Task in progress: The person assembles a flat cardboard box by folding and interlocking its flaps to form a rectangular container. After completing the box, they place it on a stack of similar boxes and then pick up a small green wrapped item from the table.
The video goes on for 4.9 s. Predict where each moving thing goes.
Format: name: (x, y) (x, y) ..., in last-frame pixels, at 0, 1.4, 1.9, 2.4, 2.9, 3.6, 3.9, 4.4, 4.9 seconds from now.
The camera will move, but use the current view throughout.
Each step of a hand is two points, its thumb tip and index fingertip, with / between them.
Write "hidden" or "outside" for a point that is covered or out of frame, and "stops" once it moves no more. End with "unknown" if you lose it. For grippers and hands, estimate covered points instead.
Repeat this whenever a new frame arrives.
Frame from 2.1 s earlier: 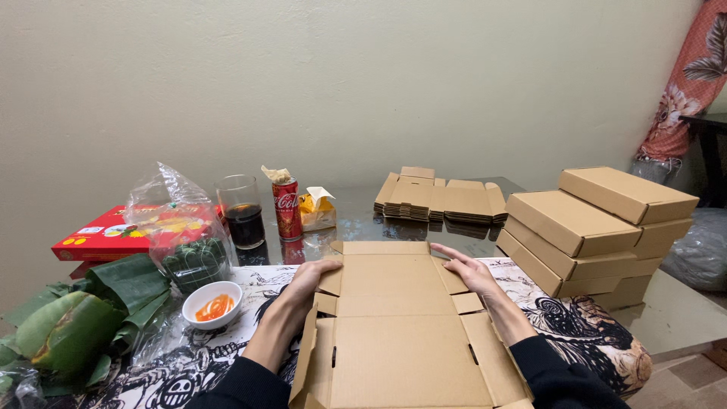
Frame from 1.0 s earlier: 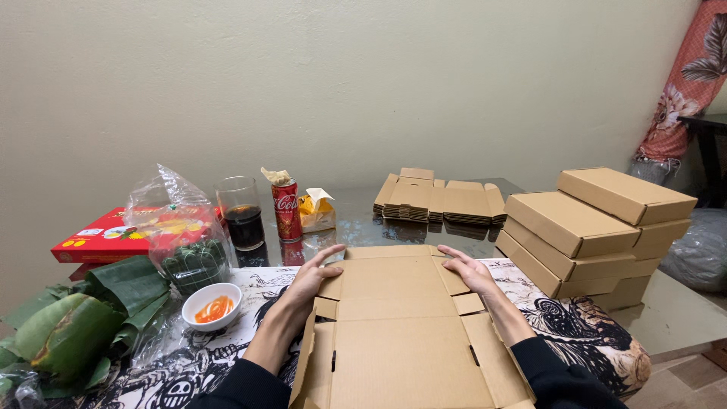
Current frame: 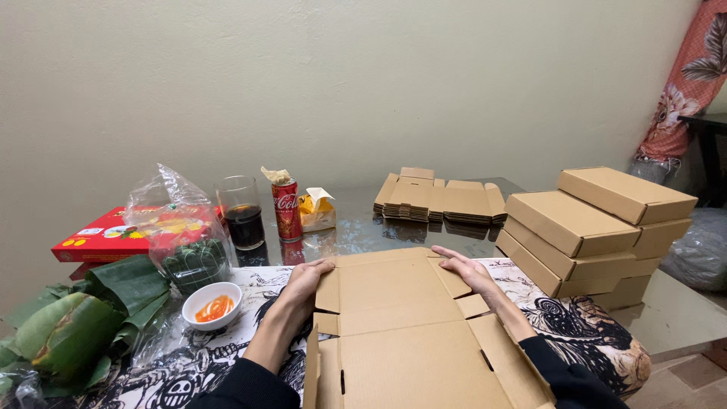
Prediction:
brown cardboard mailer box: (409, 334) (408, 333) (407, 333) (404, 323) (388, 269) (389, 277) (387, 277) (381, 270) (386, 271)
left hand: (341, 267)/(340, 259) (352, 262)/(346, 256) (350, 274)/(343, 252) (345, 266)/(333, 245) (307, 252)/(286, 237) (348, 269)/(354, 251) (348, 278)/(345, 295) (348, 268)/(350, 288) (355, 276)/(357, 299)
right hand: (441, 258)/(435, 240) (440, 265)/(435, 249) (438, 264)/(436, 249) (444, 242)/(436, 240) (521, 254)/(507, 250) (429, 283)/(425, 269) (430, 282)/(424, 269) (425, 282)/(420, 273) (423, 280)/(426, 265)

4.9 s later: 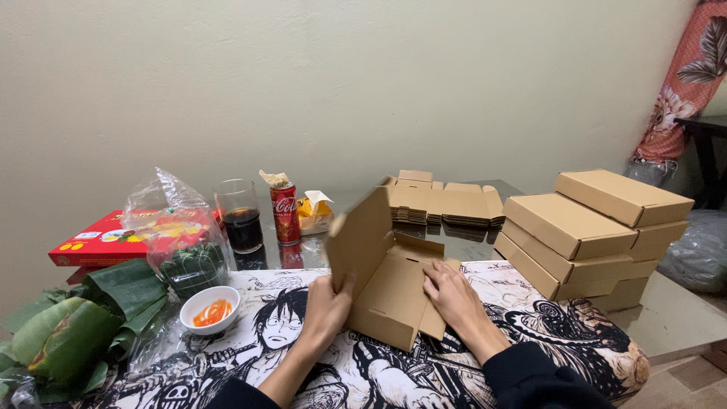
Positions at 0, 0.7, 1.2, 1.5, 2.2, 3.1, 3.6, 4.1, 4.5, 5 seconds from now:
brown cardboard mailer box: (384, 273) (374, 231) (399, 232) (405, 241) (405, 249) (401, 249) (392, 232) (396, 223) (396, 220) (401, 213)
left hand: (353, 278)/(355, 301) (345, 253)/(365, 276) (382, 284)/(365, 252) (390, 290)/(367, 251) (388, 295)/(369, 249) (379, 265)/(375, 247) (362, 261)/(367, 261) (366, 257)/(379, 257) (372, 261)/(380, 256) (378, 261)/(384, 259)
right hand: (421, 282)/(424, 267) (437, 260)/(433, 254) (443, 242)/(423, 241) (455, 240)/(431, 248) (438, 257)/(437, 242) (429, 260)/(436, 242) (426, 268)/(441, 241) (425, 275)/(442, 235) (433, 257)/(442, 233) (429, 268)/(446, 230)

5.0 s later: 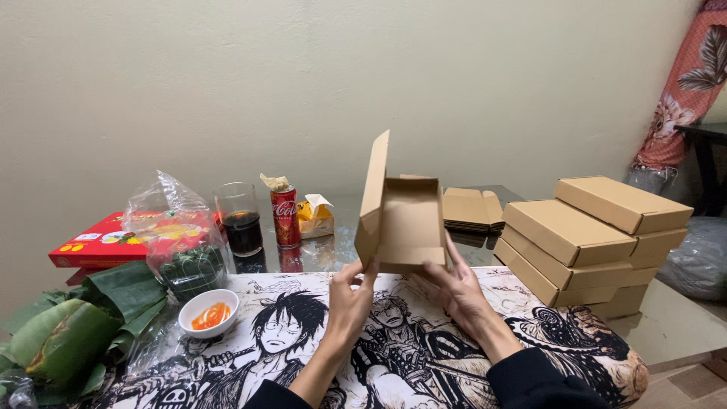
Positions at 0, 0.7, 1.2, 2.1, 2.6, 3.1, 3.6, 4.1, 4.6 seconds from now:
brown cardboard mailer box: (400, 218) (397, 225) (394, 233) (416, 218) (379, 213) (403, 252) (379, 297) (376, 289) (390, 281)
left hand: (376, 265)/(383, 263) (389, 270)/(390, 261) (376, 268)/(369, 263) (377, 258)/(366, 258) (353, 247)/(360, 263) (351, 259)/(356, 266) (334, 265)/(338, 252) (333, 271)/(342, 242) (339, 246)/(339, 251)
right hand: (427, 273)/(445, 235) (405, 269)/(410, 254) (384, 295)/(399, 255) (390, 286)/(400, 286) (479, 242)/(434, 246) (463, 256)/(437, 264) (437, 301)/(412, 286) (437, 322)/(411, 298) (430, 303)/(419, 296)

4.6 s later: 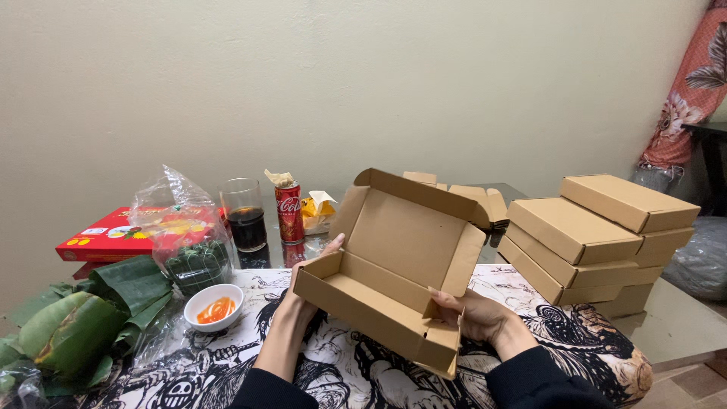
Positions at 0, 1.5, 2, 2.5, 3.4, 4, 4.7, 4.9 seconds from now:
brown cardboard mailer box: (392, 278) (442, 221) (444, 205) (438, 212) (417, 243) (406, 232) stops
left hand: (341, 243)/(342, 248) (374, 295)/(405, 251) (411, 270)/(403, 263) (420, 274)/(374, 229) (415, 310)/(409, 293) (411, 298)/(407, 295) (409, 290)/(386, 305) (400, 294)/(383, 308)
right hand: (433, 301)/(421, 294) (468, 251)/(458, 259) (487, 246)/(441, 237) (433, 254)/(438, 250) (415, 273)/(418, 264) (407, 271)/(406, 266) (401, 269)/(390, 267) (398, 263)/(392, 285)

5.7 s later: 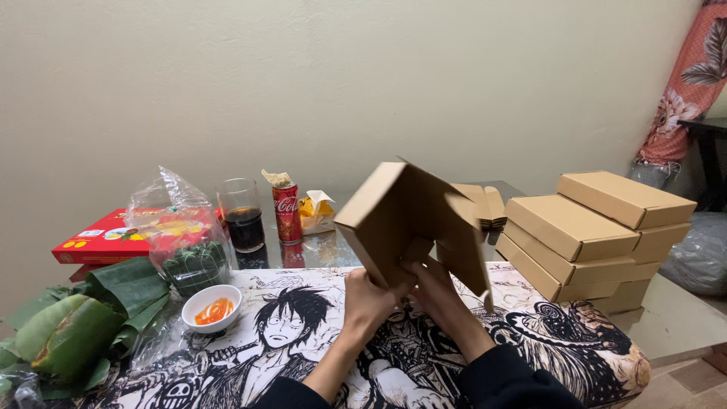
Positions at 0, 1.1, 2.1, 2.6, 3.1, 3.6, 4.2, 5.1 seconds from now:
brown cardboard mailer box: (409, 227) (395, 257) (411, 252) (392, 234) (396, 236) (397, 244) (395, 245) (395, 258)
left hand: (412, 285)/(404, 293) (345, 255)/(345, 255) (372, 273)/(348, 237) (355, 256)/(334, 246) (347, 256)/(354, 246) (363, 264)/(362, 257) (363, 263)/(354, 256) (358, 260)/(345, 248)
right hand: (403, 270)/(397, 260) (439, 270)/(441, 262) (451, 248)/(446, 259) (452, 252)/(444, 245) (452, 256)/(444, 249) (454, 251)/(439, 255) (437, 257)/(439, 263) (435, 253)/(436, 244)

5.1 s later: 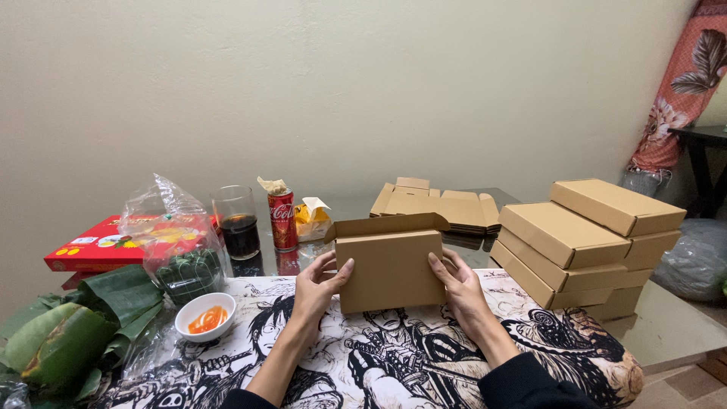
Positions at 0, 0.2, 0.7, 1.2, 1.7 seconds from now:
left hand: (353, 268)/(340, 256) (354, 271)/(341, 256) (348, 267)/(330, 242) (359, 269)/(342, 240) (357, 270)/(339, 234)
right hand: (429, 261)/(430, 252) (428, 262)/(433, 246) (426, 268)/(443, 244) (429, 264)/(437, 242) (459, 252)/(453, 244)

